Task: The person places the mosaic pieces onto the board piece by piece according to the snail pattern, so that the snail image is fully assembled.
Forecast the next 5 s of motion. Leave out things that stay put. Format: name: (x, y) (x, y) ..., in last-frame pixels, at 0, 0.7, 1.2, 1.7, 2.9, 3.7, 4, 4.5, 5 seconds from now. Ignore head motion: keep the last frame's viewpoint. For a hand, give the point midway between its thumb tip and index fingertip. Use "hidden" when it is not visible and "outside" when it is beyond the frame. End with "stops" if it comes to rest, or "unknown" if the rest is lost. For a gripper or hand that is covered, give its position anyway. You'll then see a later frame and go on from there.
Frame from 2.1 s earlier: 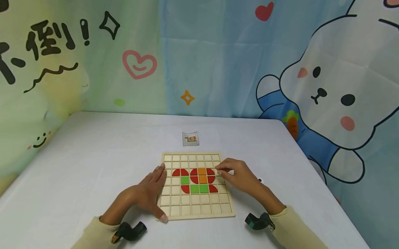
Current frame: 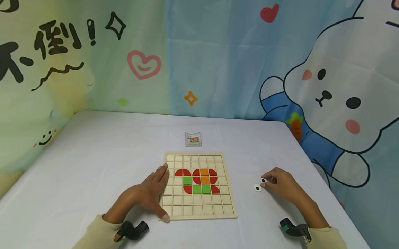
round white eye piece with black pupil: (264, 181) (254, 178) (239, 173) (221, 168) (188, 165) stops
right hand: (265, 180) (255, 175) (241, 171) (223, 167) (191, 164) (190, 163) (191, 162) (193, 160) (209, 161)

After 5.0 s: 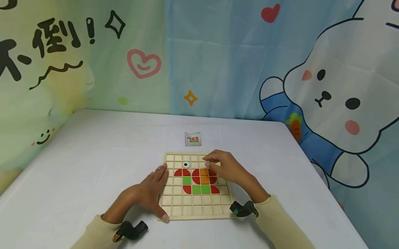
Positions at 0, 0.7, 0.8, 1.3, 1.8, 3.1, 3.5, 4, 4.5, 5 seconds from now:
round white eye piece with black pupil: (257, 189) (257, 189) (257, 189) (257, 189) (257, 189) (242, 175) (227, 170) (204, 164) (186, 163) (177, 164)
right hand: (209, 161) (231, 173) (234, 174) (254, 178) (255, 185) (242, 174) (228, 169) (206, 163) (189, 163) (180, 163)

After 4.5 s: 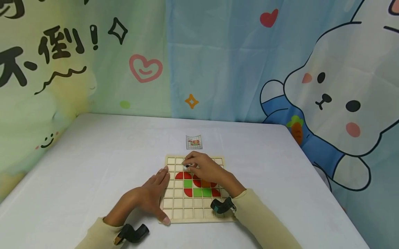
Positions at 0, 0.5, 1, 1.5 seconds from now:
round white eye piece with black pupil: (187, 166) (178, 167) stops
right hand: (190, 165) (181, 166) stops

